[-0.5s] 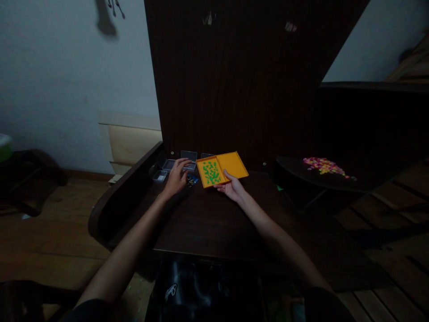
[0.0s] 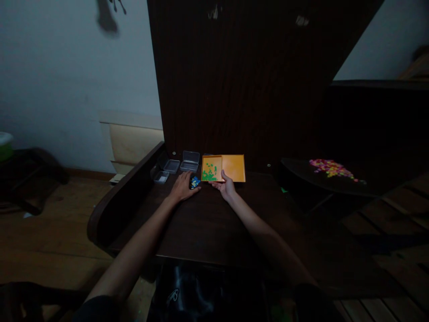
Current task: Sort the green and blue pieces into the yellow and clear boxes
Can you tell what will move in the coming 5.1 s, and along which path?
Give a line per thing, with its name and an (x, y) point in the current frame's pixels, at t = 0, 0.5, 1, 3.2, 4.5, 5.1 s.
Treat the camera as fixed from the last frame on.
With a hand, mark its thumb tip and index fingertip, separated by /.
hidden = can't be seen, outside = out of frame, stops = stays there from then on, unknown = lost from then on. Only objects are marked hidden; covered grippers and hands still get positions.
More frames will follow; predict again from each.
yellow hinged box: (223, 168) (217, 167) (214, 167) (203, 171) (246, 175) (238, 172)
small green pieces: (209, 174) (204, 176) (202, 174) (194, 180) hidden hidden
left hand: (199, 187)/(194, 173) (199, 185)/(197, 177) (199, 185)/(192, 169) (200, 182)/(193, 173) (202, 185)/(203, 180) (200, 184)/(200, 181)
right hand: (221, 170)/(215, 171) (214, 169)/(209, 171) (210, 169)/(210, 168) (199, 175)/(199, 180) (248, 172)/(249, 178) (241, 170)/(243, 178)

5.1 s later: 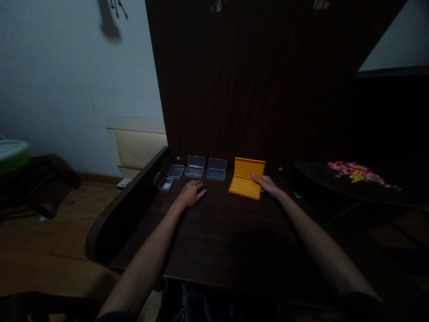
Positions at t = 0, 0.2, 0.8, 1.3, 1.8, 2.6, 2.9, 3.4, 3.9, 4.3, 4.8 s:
left hand: (206, 191)/(206, 187) (206, 191)/(206, 188) (205, 191)/(205, 187) (205, 191)/(206, 184) (205, 191)/(205, 186) (205, 191)/(205, 184) (206, 192)/(205, 183) (181, 171)/(190, 176) (189, 179)/(193, 187) (208, 211)/(210, 217) (195, 320)/(208, 306)
right hand: (250, 175)/(253, 183) (248, 174)/(252, 182) (246, 174)/(252, 180) (251, 178)/(250, 178) (247, 177)/(252, 181) (247, 173)/(251, 177) (247, 172)/(252, 176) (261, 188)/(261, 190) (258, 201)/(253, 200) (257, 201)/(252, 199) (256, 203)/(250, 201)

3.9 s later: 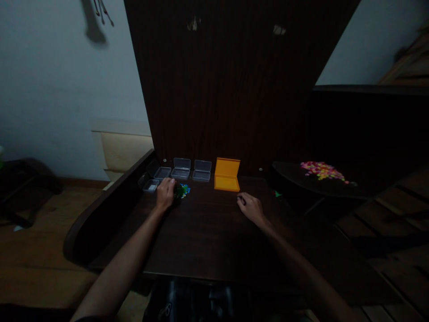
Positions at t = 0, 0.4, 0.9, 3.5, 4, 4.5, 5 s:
left hand: (173, 180)/(178, 188) (189, 209)/(192, 216) (178, 317)/(191, 302) unknown
right hand: (239, 199)/(236, 198) (239, 200)/(235, 198) (238, 201)/(233, 200) (236, 207)/(231, 209) (236, 207)/(231, 208) (236, 207)/(231, 208) (227, 211)/(221, 209)

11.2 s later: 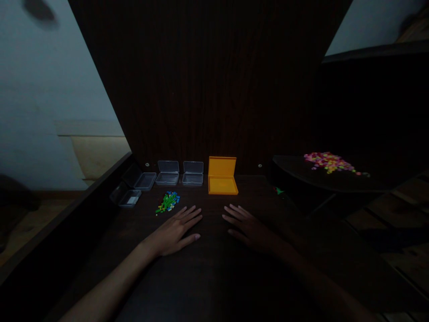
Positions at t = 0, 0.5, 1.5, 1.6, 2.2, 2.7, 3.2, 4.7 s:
pile of small blue and mixed-color pieces: (168, 202) (171, 202) (174, 199) (174, 201) (175, 200) (175, 201) (176, 200) (199, 219)
left hand: (198, 238)/(206, 217) (173, 197)/(175, 193) (182, 200)/(181, 193) (183, 202)/(181, 194) (182, 202)/(182, 194) (182, 203)/(181, 191) (183, 204)/(183, 191) (205, 224)/(208, 208)

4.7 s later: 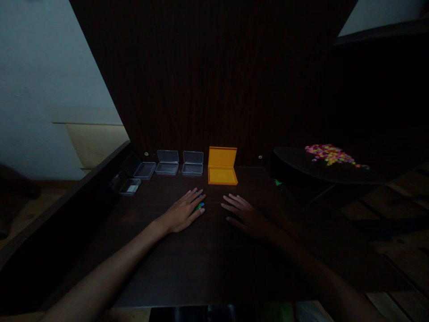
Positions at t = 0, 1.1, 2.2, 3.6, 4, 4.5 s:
pile of small blue and mixed-color pieces: (198, 207) (213, 224) stops
left hand: (204, 212)/(208, 197) (222, 230)/(226, 208) (219, 229)/(226, 213) (217, 234)/(225, 210) (218, 237)/(227, 215) (217, 237)/(222, 207)

